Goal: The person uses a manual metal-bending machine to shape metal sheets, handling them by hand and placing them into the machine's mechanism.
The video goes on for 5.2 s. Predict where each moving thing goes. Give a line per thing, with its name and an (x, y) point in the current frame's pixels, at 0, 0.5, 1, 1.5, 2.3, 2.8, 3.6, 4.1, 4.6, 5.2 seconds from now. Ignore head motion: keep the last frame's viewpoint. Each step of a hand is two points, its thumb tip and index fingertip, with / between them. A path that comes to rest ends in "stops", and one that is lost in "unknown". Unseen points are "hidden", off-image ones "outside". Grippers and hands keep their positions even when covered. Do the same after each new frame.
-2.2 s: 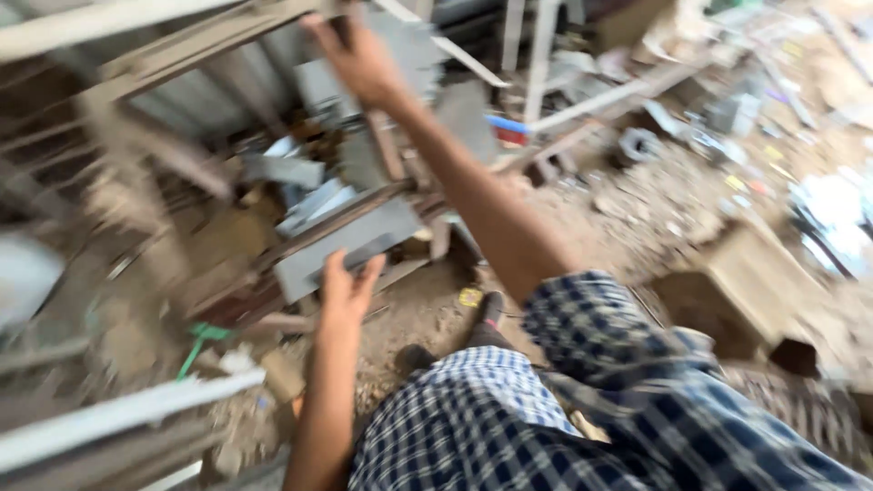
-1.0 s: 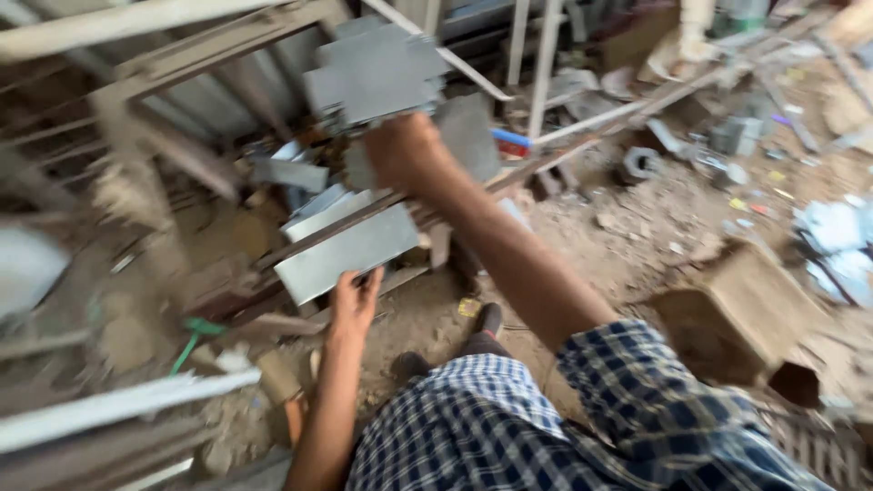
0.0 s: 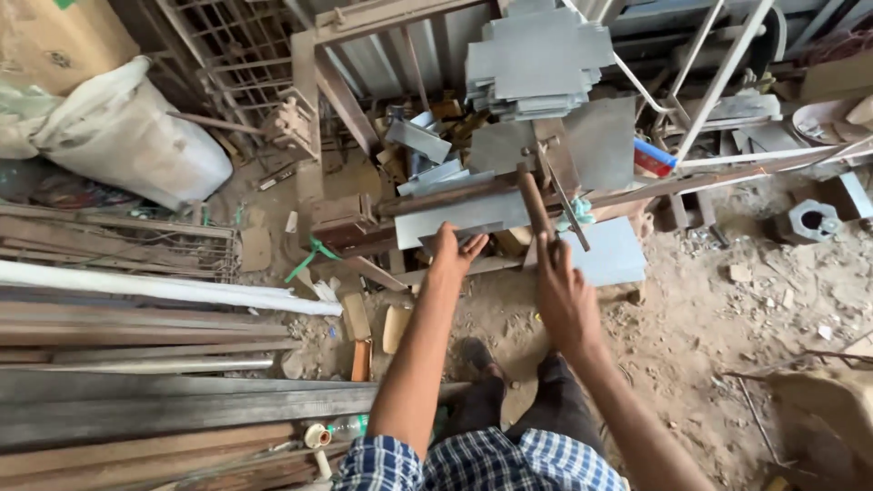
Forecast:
bending machine lever handle: (536, 211) (559, 225) (525, 136) (512, 94) stops
notched metal sheet: (461, 218) (484, 214) (448, 191) (454, 183) (405, 163) (416, 121) stops
notched metal sheet: (540, 53) (540, 53) (540, 53) (540, 53) (540, 53) (540, 53) (540, 53) (540, 53) (507, 60) (570, 212)
left hand: (458, 223)/(464, 225) (474, 214)/(478, 218) (472, 220)/(446, 184) (477, 215)/(453, 155) (435, 192)/(418, 164) (461, 242)/(433, 184) (458, 248)/(437, 184) (457, 244)/(436, 182) (457, 243)/(437, 182) (450, 225)/(429, 192)
right hand: (555, 282)/(550, 235) (550, 287)/(563, 250) (552, 134)/(526, 138) (503, 193)/(521, 164) (477, 294)/(480, 256) (513, 277)/(507, 263) (602, 115)/(610, 107) (541, 128)/(546, 85) (606, 84)/(593, 84) (682, 183)/(687, 179)

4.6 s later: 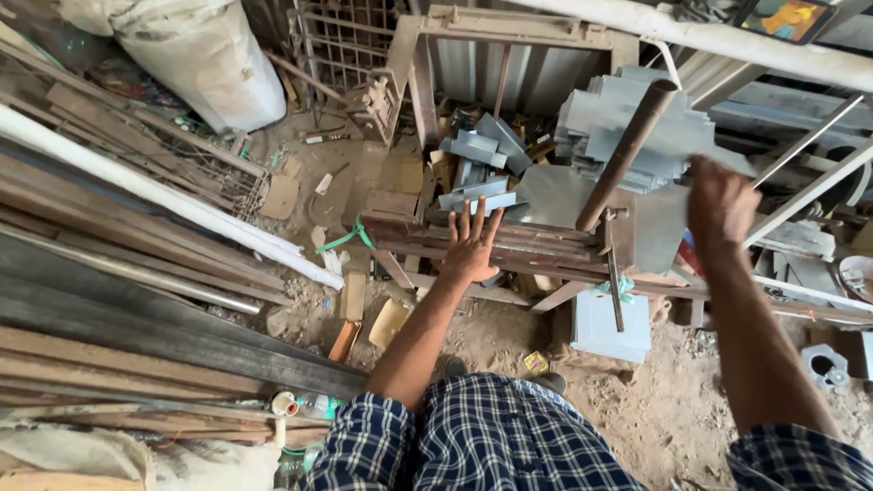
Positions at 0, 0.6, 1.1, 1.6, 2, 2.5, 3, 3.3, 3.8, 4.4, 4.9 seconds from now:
notched metal sheet: (666, 136) (712, 311) (586, 315) (548, 307) (519, 324) (500, 293) (486, 291) (487, 294) (478, 296) (482, 292) (492, 294)
left hand: (496, 271)/(499, 207) (504, 256)/(491, 216) (478, 281)/(494, 269) (471, 288)/(475, 295) (455, 304)/(462, 311) (437, 286)/(444, 293) (426, 282)/(431, 286) (428, 286)/(434, 290) (420, 288)/(426, 288) (417, 287)/(423, 289) (425, 291)/(431, 288)
right hand: (708, 170)/(694, 166) (763, 296)/(767, 292) (648, 289)/(647, 276) (596, 279)/(595, 269) (683, 306)/(740, 215) (694, 326)/(746, 280) (704, 337)/(746, 299) (721, 364)/(759, 327) (722, 356)/(752, 322) (733, 315)/(752, 266) (572, 303)/(587, 290)

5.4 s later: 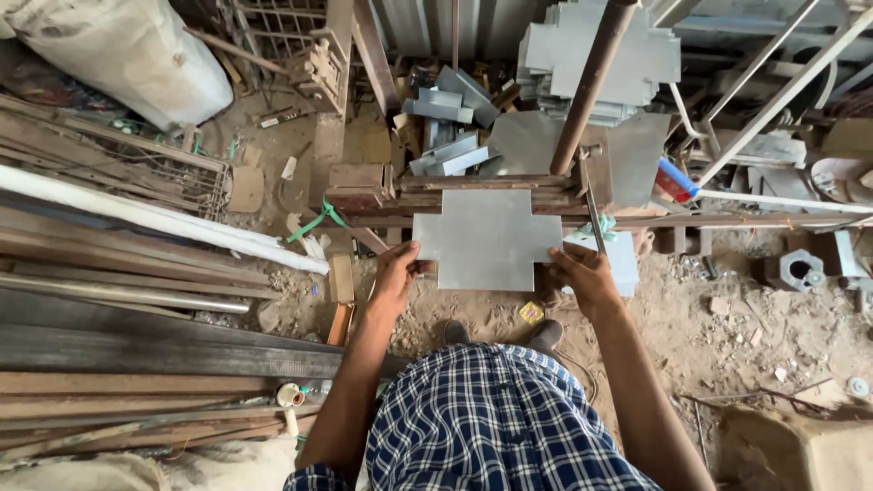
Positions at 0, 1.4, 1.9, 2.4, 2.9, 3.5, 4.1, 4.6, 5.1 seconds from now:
bending machine lever handle: (591, 85) (591, 85) (591, 85) (591, 85) (588, 163) (574, 167) (560, 232) (564, 240) (604, 146)
notched metal sheet: (487, 240) (484, 214) (483, 217) (485, 216) (480, 216) (478, 210) (482, 216) (482, 216) (470, 181)
left hand: (415, 245)/(423, 246) (417, 212)/(423, 213) (418, 211)/(421, 219) (450, 237)/(453, 237) (448, 239)/(450, 238) (446, 234)/(449, 239) (445, 238)/(451, 246) (448, 238)/(454, 246) (443, 186)/(447, 187)
right hand: (553, 252)/(554, 248) (553, 214)/(549, 213) (553, 213)/(553, 216) (627, 72)/(694, 19) (584, 110)/(599, 137) (585, 157)/(588, 156) (553, 303)/(565, 260) (557, 295)/(575, 260) (668, 142)/(603, 137)

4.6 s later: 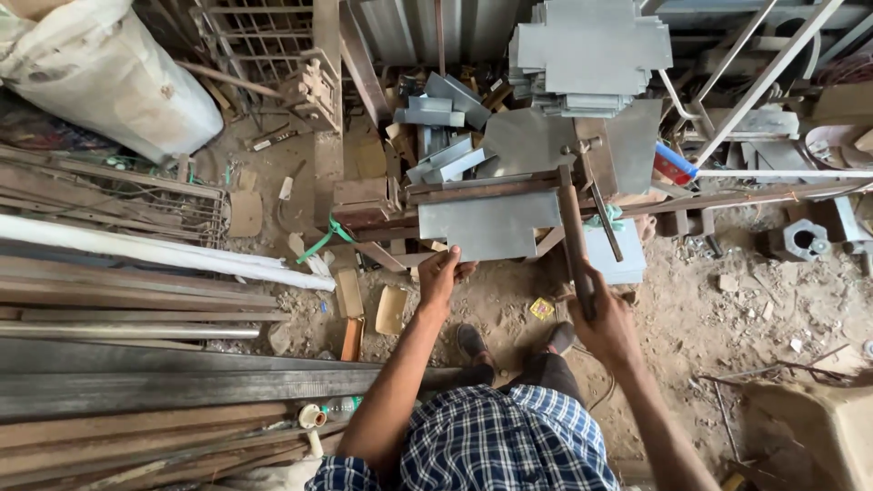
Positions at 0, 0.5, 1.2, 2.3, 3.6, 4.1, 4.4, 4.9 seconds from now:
bending machine lever handle: (574, 239) (606, 142) (592, 87) stops
notched metal sheet: (488, 222) (474, 189) (474, 181) (484, 259) (505, 230) (497, 214) (493, 208) (489, 212)
left hand: (456, 247)/(464, 254) (448, 197)/(451, 196) (453, 201)/(455, 183) (448, 268)/(449, 250) (442, 248)/(447, 245) (431, 228)/(438, 229) (425, 215)/(430, 214) (424, 219)/(428, 216)
right hand: (573, 294)/(587, 257) (671, 133)/(603, 134) (520, 181)/(544, 160) (540, 252)/(520, 241) (512, 246)/(502, 253) (498, 217)/(482, 227) (506, 201)/(489, 214) (558, 219)/(546, 222)

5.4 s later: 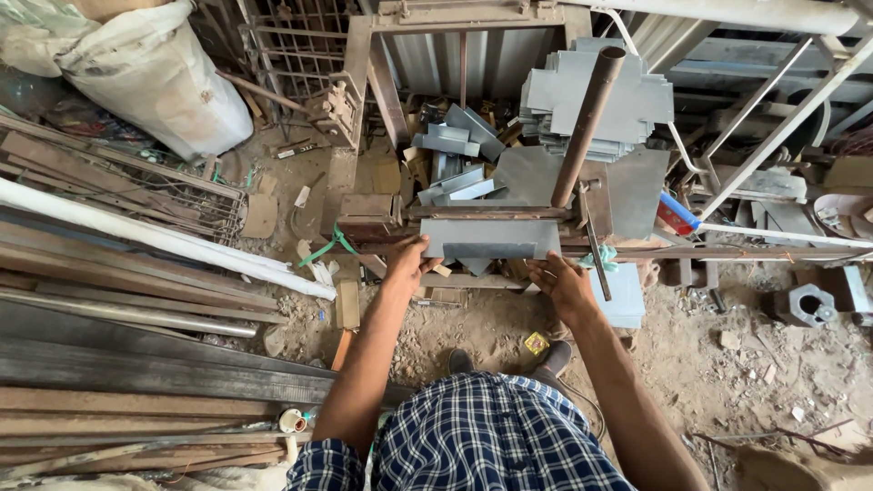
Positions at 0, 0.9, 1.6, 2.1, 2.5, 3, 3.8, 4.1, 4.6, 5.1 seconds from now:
bending machine lever handle: (585, 128) (585, 128) (585, 128) (585, 128) (585, 128) (585, 128) (591, 202) (582, 205) (572, 269) (576, 260)
left hand: (426, 238)/(431, 236) (428, 240)/(431, 237) (429, 238)/(434, 237) (429, 242)/(433, 237) (430, 241)/(434, 237) (429, 241)/(432, 237) (496, 265)/(497, 245) (493, 258)/(496, 248) (495, 252)/(497, 249) (508, 258)/(503, 237)
right hand: (554, 254)/(543, 256) (555, 256)/(543, 259) (555, 256)/(543, 260) (553, 256)/(542, 260) (551, 258)/(541, 261) (562, 278)/(557, 280) (563, 175)/(587, 174) (564, 208)/(575, 201) (560, 335)/(557, 322) (568, 296)/(573, 277)

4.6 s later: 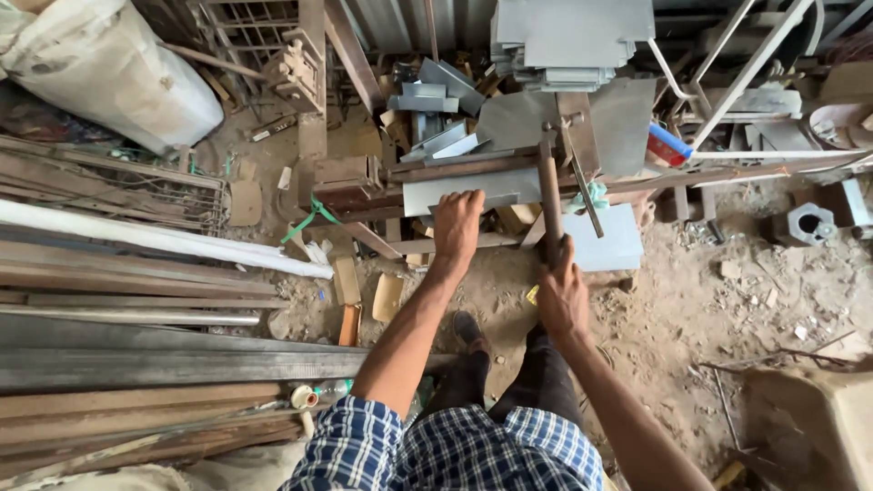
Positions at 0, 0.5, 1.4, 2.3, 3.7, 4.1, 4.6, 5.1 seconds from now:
bending machine lever handle: (551, 207) (553, 197) (547, 39) stops
notched metal sheet: (472, 191) (475, 184) (475, 146) (470, 203) (422, 131) stops
left hand: (476, 203)/(478, 199) (490, 208)/(482, 187) (513, 139)/(477, 125) (503, 199)/(470, 199) (420, 224)/(407, 187) (431, 211)/(424, 188) (483, 208)/(445, 163) (479, 221)/(449, 162)
right hand: (548, 278)/(544, 266) (551, 237)/(555, 219) (523, 172)/(544, 145) (507, 249)/(513, 247) (478, 204)/(471, 177) (549, 186)/(543, 188) (568, 81)/(577, 36) (574, 77)/(573, 67)

